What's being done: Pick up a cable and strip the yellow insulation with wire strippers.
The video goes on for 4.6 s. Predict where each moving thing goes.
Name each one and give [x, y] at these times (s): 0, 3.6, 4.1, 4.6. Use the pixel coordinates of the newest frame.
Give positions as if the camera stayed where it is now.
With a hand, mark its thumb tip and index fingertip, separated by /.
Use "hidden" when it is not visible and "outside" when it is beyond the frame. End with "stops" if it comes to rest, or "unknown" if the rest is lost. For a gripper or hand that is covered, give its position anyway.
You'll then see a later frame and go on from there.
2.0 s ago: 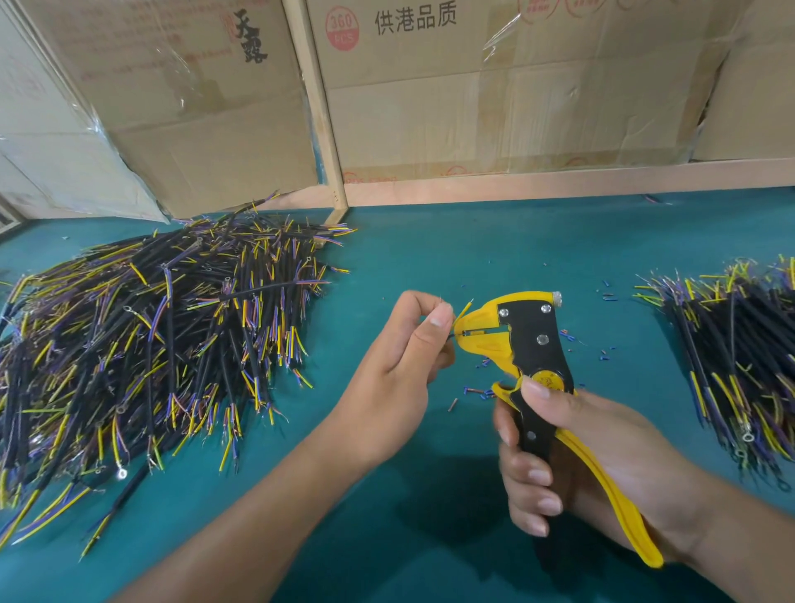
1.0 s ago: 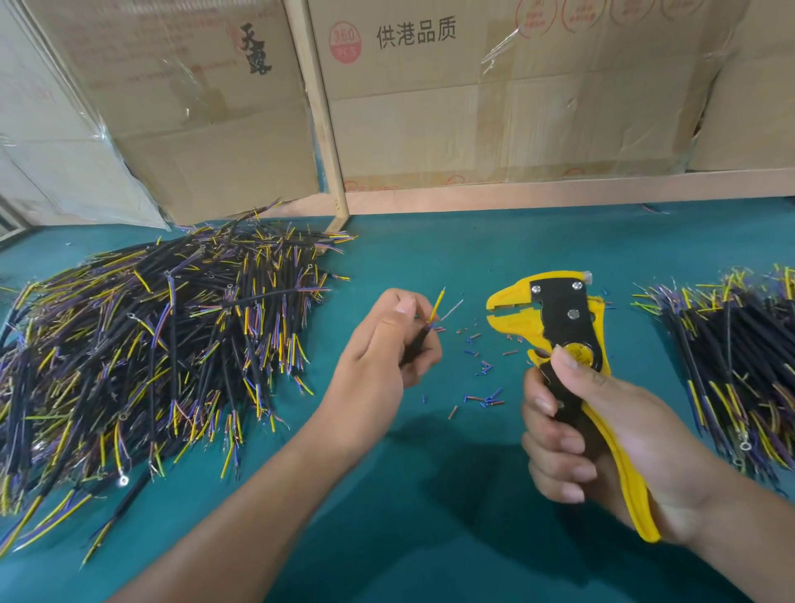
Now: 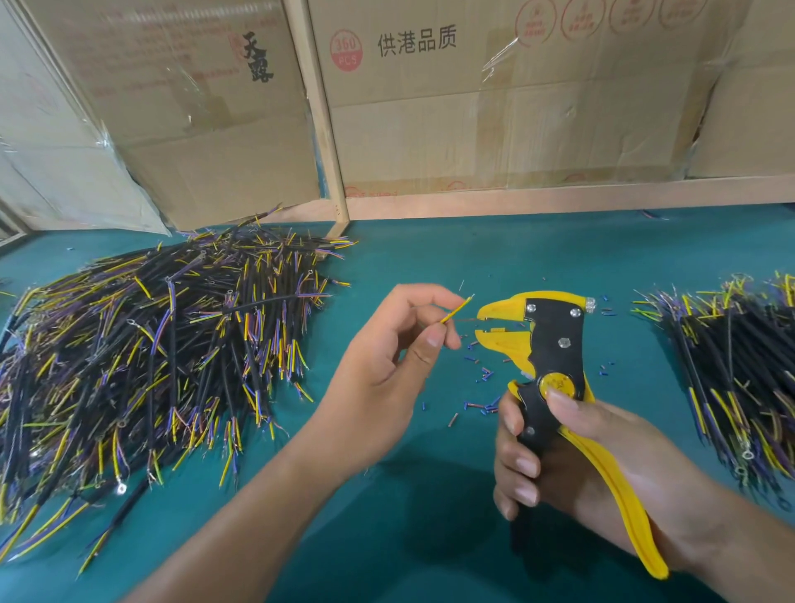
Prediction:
yellow and black wire stripper: hidden [594, 353] [570, 361] [552, 367]
short black cable with colored wires: hidden [421, 348] [421, 350] [445, 341]

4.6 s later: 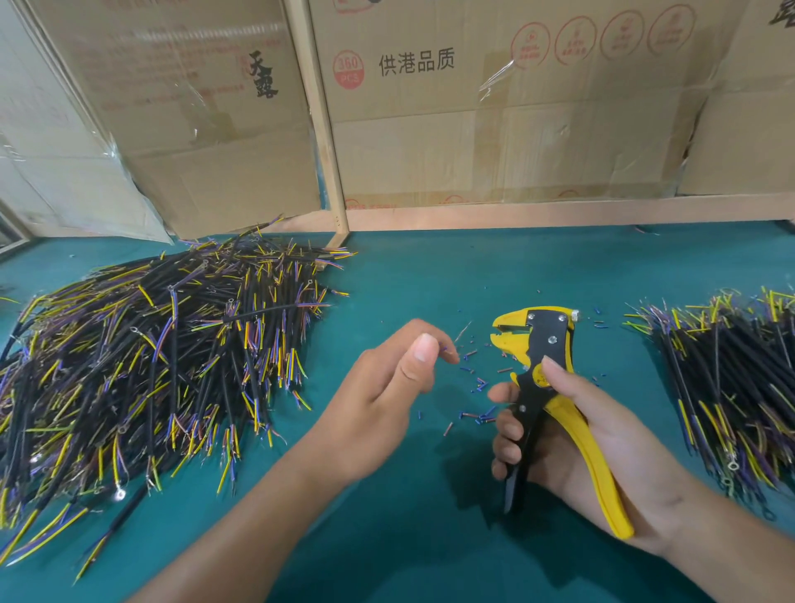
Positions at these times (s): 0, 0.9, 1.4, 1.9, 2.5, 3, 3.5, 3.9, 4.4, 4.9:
yellow and black wire stripper: [544, 378] [526, 378] [521, 384] stops
short black cable with colored wires: [440, 352] [459, 413] hidden hidden hidden hidden hidden hidden hidden hidden
short black cable with colored wires: hidden hidden hidden hidden hidden [427, 334] [442, 348] [447, 350] [465, 362] [410, 409]
left hand: [425, 329]/[453, 356] [468, 326]/[472, 360] unknown
right hand: [520, 355]/[476, 391] [521, 404]/[476, 387] unknown

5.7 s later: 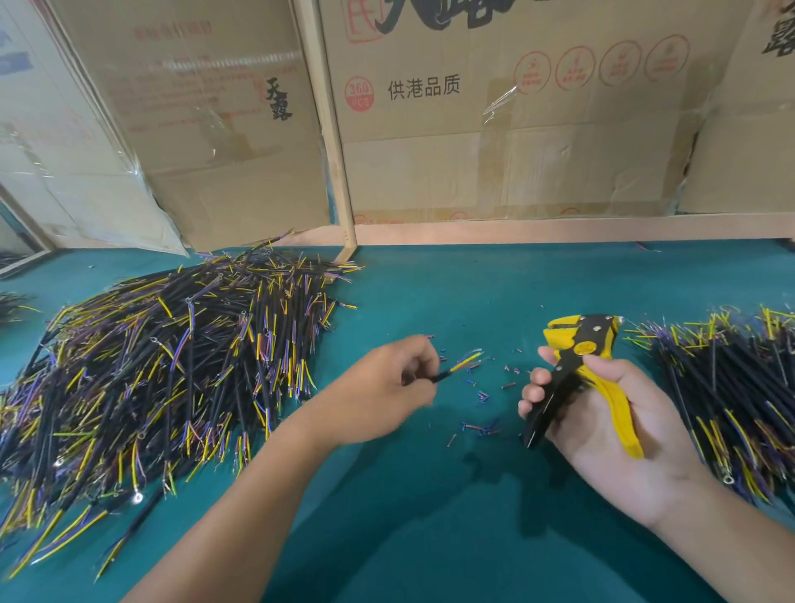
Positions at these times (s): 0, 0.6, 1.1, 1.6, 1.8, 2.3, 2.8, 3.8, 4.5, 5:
yellow and black wire stripper: [581, 356] [553, 367] [544, 371] [528, 393] [532, 391] [531, 397] [538, 401] [539, 408] stops
short black cable with colored wires: [432, 378] [441, 361] [424, 355] [430, 351] [436, 351] [429, 342] [434, 341] [446, 341] [457, 344] [457, 346]
left hand: [434, 389]/[431, 384] [459, 347]/[460, 372] [439, 350]/[405, 371] [445, 338]/[407, 370] [451, 326]/[418, 375] [442, 323]/[401, 361] [450, 330]/[426, 368] [456, 323]/[447, 359] [468, 333]/[455, 366] [465, 333]/[456, 374]
right hand: [577, 354]/[536, 345] [550, 376]/[508, 359] [535, 384]/[491, 371] [521, 446]/[471, 385] [525, 440]/[474, 384] [519, 454]/[470, 386] [522, 437]/[465, 396] [517, 452]/[465, 431] [513, 455]/[468, 435] [521, 444]/[476, 442]

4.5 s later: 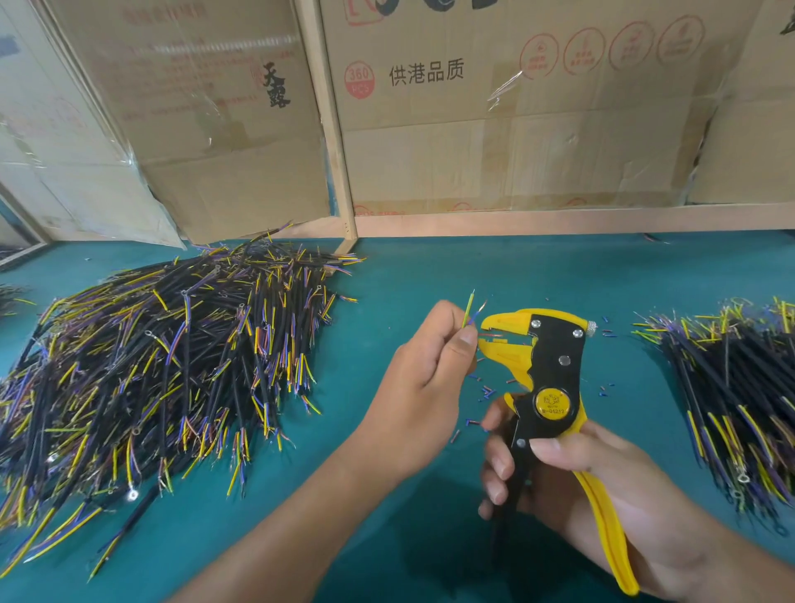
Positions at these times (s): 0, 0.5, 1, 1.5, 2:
yellow and black wire stripper: [551, 408] [554, 406] [567, 404] stops
left hand: [474, 326]/[460, 361] [470, 326]/[461, 369] [469, 336]/[465, 375] [463, 338]/[450, 371] [464, 341]/[447, 373]
right hand: [522, 455]/[473, 433] [531, 443]/[482, 440] [536, 432]/[517, 452] unknown

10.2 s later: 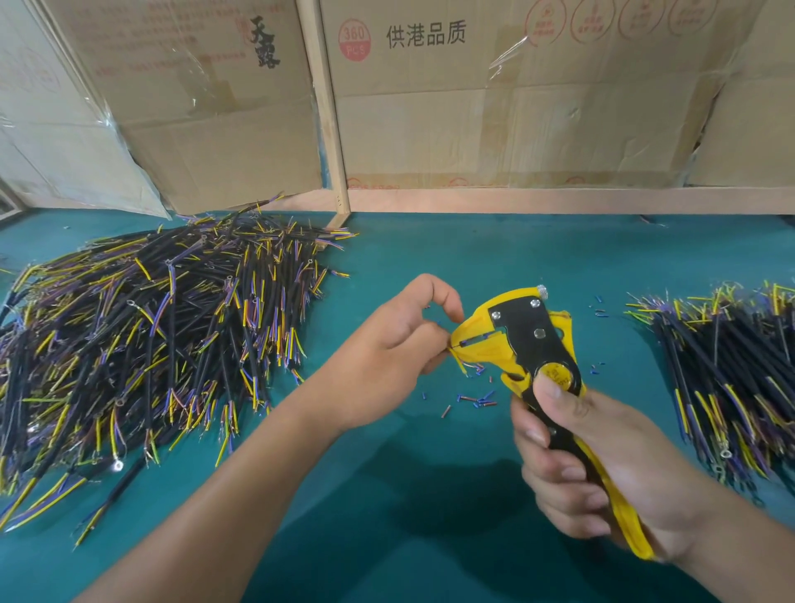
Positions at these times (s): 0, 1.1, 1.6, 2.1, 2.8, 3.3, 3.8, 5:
yellow and black wire stripper: [554, 383] hidden hidden [534, 374] [550, 375] [551, 378] [549, 380] [538, 375]
short black cable with colored wires: [445, 342] [378, 312] [397, 332] [408, 315] [417, 313] [411, 337] [423, 342] [592, 292]
left hand: [434, 334]/[455, 324] [383, 305]/[388, 297] [425, 338]/[422, 310] [436, 323]/[423, 298] [444, 306]/[432, 302] [419, 318]/[435, 299] [453, 292]/[445, 303] [582, 234]/[601, 251]

